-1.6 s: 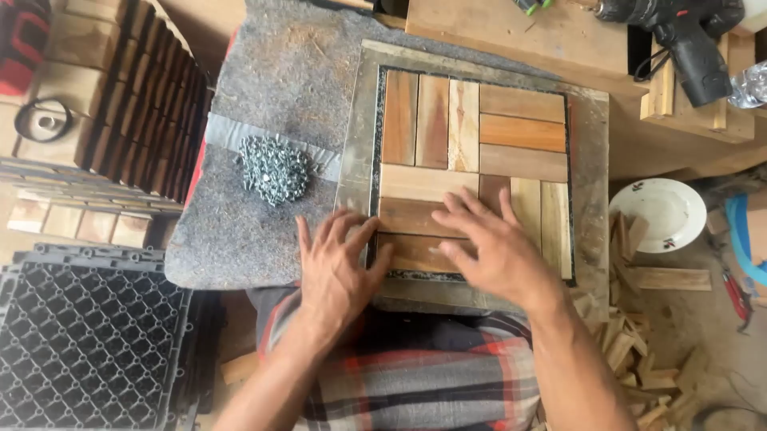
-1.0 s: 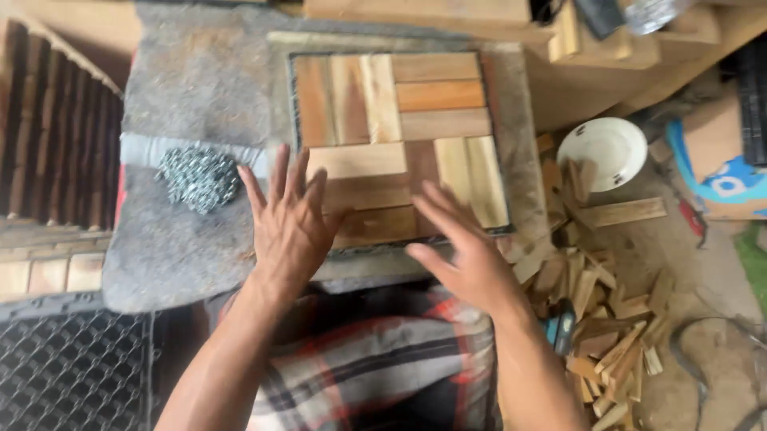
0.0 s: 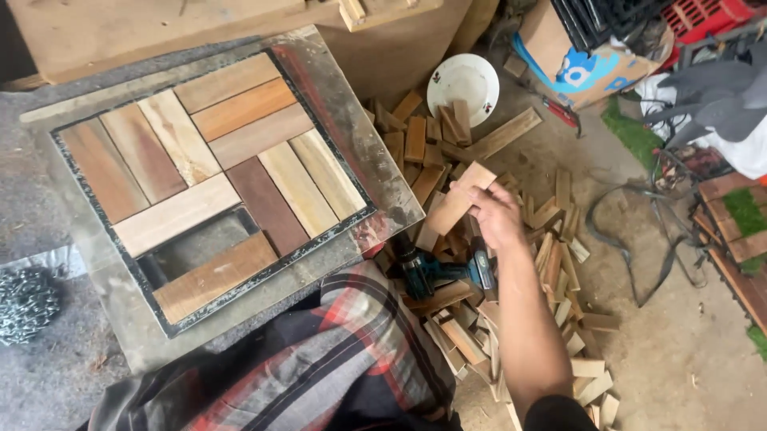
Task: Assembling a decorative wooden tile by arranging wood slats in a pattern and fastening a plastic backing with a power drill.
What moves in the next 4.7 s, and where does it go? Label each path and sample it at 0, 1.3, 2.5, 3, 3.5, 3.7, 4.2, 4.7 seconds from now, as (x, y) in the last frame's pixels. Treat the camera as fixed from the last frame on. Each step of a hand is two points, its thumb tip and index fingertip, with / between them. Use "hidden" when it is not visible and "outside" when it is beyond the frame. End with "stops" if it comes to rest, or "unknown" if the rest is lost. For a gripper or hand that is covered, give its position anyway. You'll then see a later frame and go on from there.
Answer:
brown wood slat: (459, 200) (197, 247) (193, 251) (193, 251) (193, 251) (208, 244) (214, 243) hidden
pale cream wood slat: (432, 223) (432, 223) (432, 223) (432, 223) (432, 223) (432, 223) (444, 204) (417, 195)
left hand: (136, 363)/(125, 327) (148, 268)/(123, 257) (225, 315)/(103, 256) (212, 311)/(149, 270) (225, 269)/(190, 273) (247, 265)/(196, 236) (225, 258)/(187, 251) outside
right hand: (470, 192)/(471, 179) (242, 247)/(224, 206) (161, 262)/(131, 218) (168, 267)/(124, 221) (406, 165)/(413, 136) (457, 198)/(466, 184) (439, 204)/(447, 209) (441, 180)/(388, 163)

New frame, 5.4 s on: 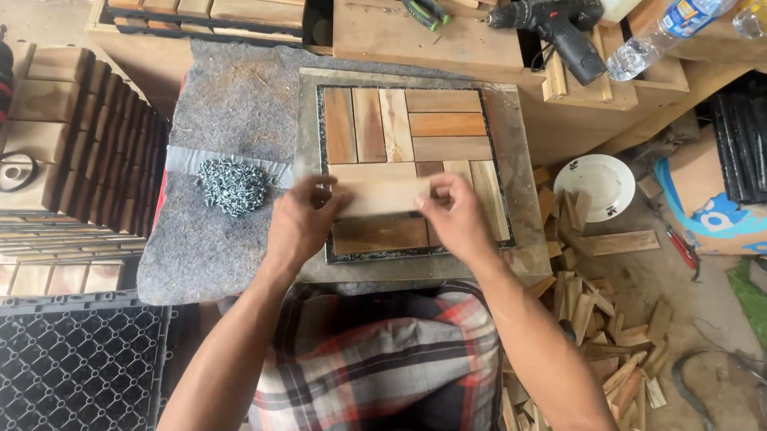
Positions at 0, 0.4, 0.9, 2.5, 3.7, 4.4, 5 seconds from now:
pale cream wood slat: (382, 195) (372, 205) (367, 206) hidden hidden hidden hidden
grey-beige wood slat: hidden hidden hidden (560, 281) (584, 290) (377, 210) (380, 210)
left hand: (349, 198)/(333, 186) (345, 211)/(337, 200) (296, 226)/(314, 188) (430, 340)/(444, 297) (554, 275)/(552, 232) (361, 225)/(330, 199) (361, 233)/(335, 190)
right hand: (414, 204)/(426, 184) (411, 221)/(410, 200) (364, 227)/(354, 209) (541, 265)/(555, 269) (613, 321)/(632, 323) (408, 220)/(410, 207) (424, 200)/(419, 177)

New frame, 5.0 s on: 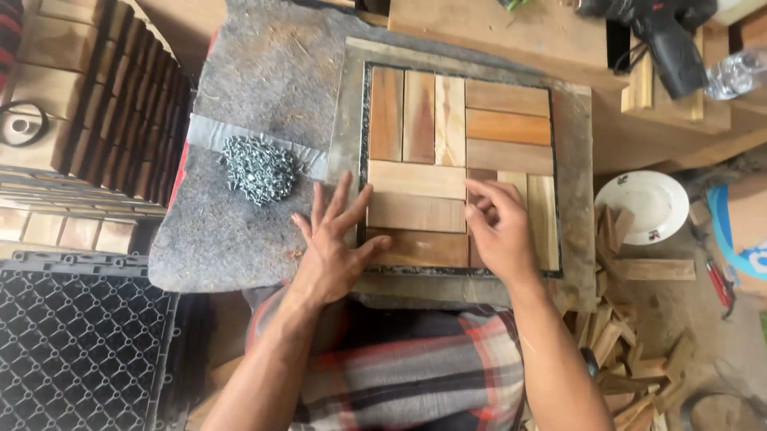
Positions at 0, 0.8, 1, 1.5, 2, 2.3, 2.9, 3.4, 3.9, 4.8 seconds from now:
black tray of patterned wood slats: (465, 168) (465, 168) (465, 168) (465, 168) (465, 168) (465, 168) (465, 168) (465, 168) (458, 166) (441, 169)
grey-beige wood slat: (416, 213) (416, 213) (422, 214) (423, 212) (419, 209) (416, 210) (411, 211) (416, 212) (406, 207) (388, 212)
left hand: (395, 239)/(370, 185) (388, 228)/(366, 194) (391, 219)/(370, 194) (387, 215)/(370, 195) (384, 214)/(371, 193) (374, 203)/(363, 190) (377, 215)/(355, 186) (379, 217)/(365, 192) (451, 297)/(456, 235) (397, 250)/(368, 195)
right hand: (467, 208)/(466, 182) (498, 207)/(493, 191) (500, 207)/(494, 192) (482, 214)/(477, 195) (467, 213)/(466, 198) (467, 209)/(467, 200) (436, 227)/(452, 194) (468, 250)/(497, 205) (524, 251)/(549, 235) (498, 292)/(532, 241)

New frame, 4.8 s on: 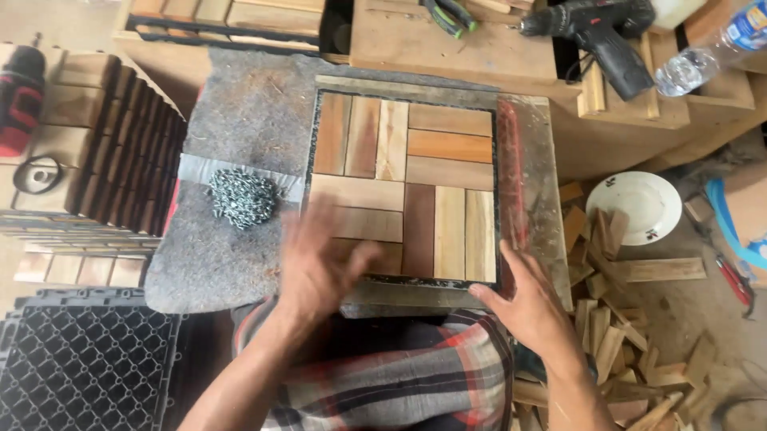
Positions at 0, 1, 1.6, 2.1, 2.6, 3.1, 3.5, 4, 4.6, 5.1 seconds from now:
black tray of patterned wood slats: (405, 182) (419, 191) (428, 177) (431, 181) (437, 171) (432, 164) stops
grey-beige wood slat: (356, 224) (373, 237) (382, 220) (386, 224) (389, 210) (387, 202) stops
left hand: (368, 259)/(335, 210) (353, 253)/(337, 227) (328, 241)/(338, 212) (343, 245)/(326, 208) (348, 215)/(333, 195) (342, 227)/(331, 213) (349, 269)/(341, 269) (338, 253)/(327, 255) (346, 272)/(348, 267) (348, 270)/(342, 268)
right hand: (469, 293)/(499, 242) (490, 298)/(511, 242) (500, 269)/(533, 220) (547, 255)/(552, 230) (522, 258)/(539, 228) (522, 255)/(539, 233) (535, 279)/(536, 266) stops

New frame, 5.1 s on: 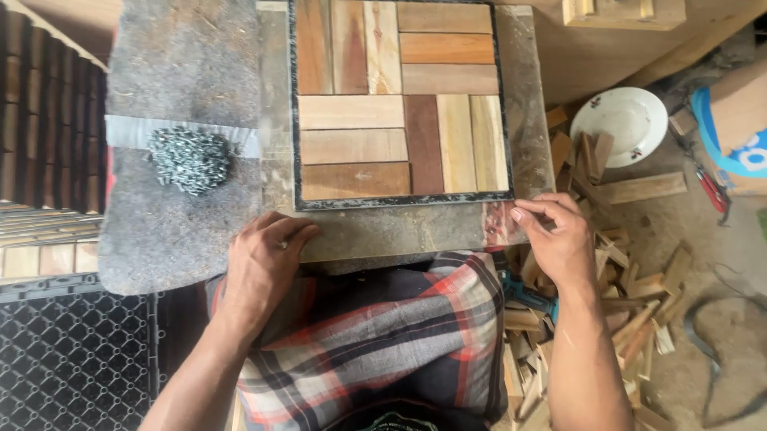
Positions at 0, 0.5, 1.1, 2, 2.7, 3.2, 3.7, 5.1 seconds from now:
grey-beige wood slat: (354, 145) (354, 145) (353, 150) (361, 152) (365, 153) (364, 152) (365, 153) (374, 149)
left hand: (316, 227)/(311, 225) (309, 235)/(309, 235) (304, 201)/(298, 195) (301, 205)/(296, 193) (337, 223)/(316, 168) (331, 224)/(321, 172) (331, 225)/(318, 173) (333, 213)/(308, 157)
right hand: (516, 209)/(518, 200) (515, 214)/(521, 199) (506, 178)/(512, 171) (513, 193)/(516, 176) (504, 213)/(506, 204) (421, 221)/(418, 216) (418, 230)/(418, 222) (424, 218)/(443, 226)

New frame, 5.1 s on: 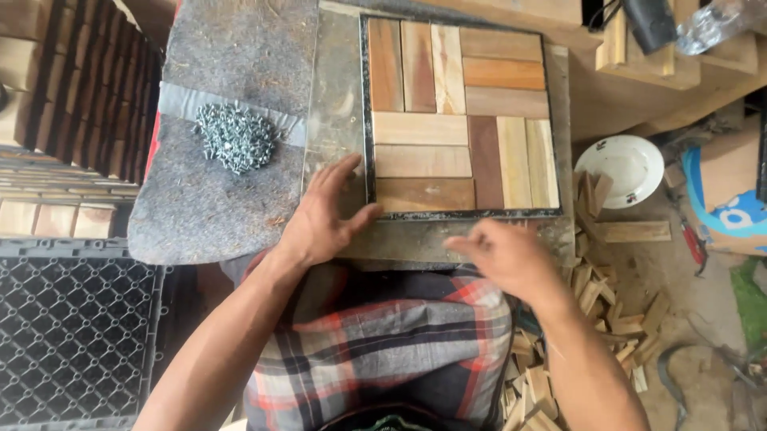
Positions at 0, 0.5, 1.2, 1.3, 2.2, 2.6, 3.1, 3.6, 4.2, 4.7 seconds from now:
black tray of patterned wood slats: (466, 115) (434, 110) (408, 125) (411, 122) (401, 125) stops
grey-beige wood slat: (423, 162) (381, 149) (355, 168) (355, 164) (361, 176) stops
black plastic grid backing: (66, 341) (66, 341) (66, 341) (66, 341) (66, 341) (66, 341) (66, 341) (84, 342) (39, 370) outside
left hand: (376, 216)/(360, 160) (359, 183)/(335, 138) (319, 217)/(310, 187) (320, 215)/(309, 187) (392, 267)/(371, 174) (364, 228)/(314, 174) (162, 334)/(76, 352) (190, 380)/(133, 374) (102, 426)/outside unknown
right hand: (460, 232)/(474, 243) (497, 199)/(523, 177) (481, 228)/(507, 208) (479, 237)/(506, 216) (393, 249)/(395, 204) (403, 240)/(401, 203) (288, 307)/(261, 270) (148, 329)/(145, 294) (89, 310)/(69, 271) outside

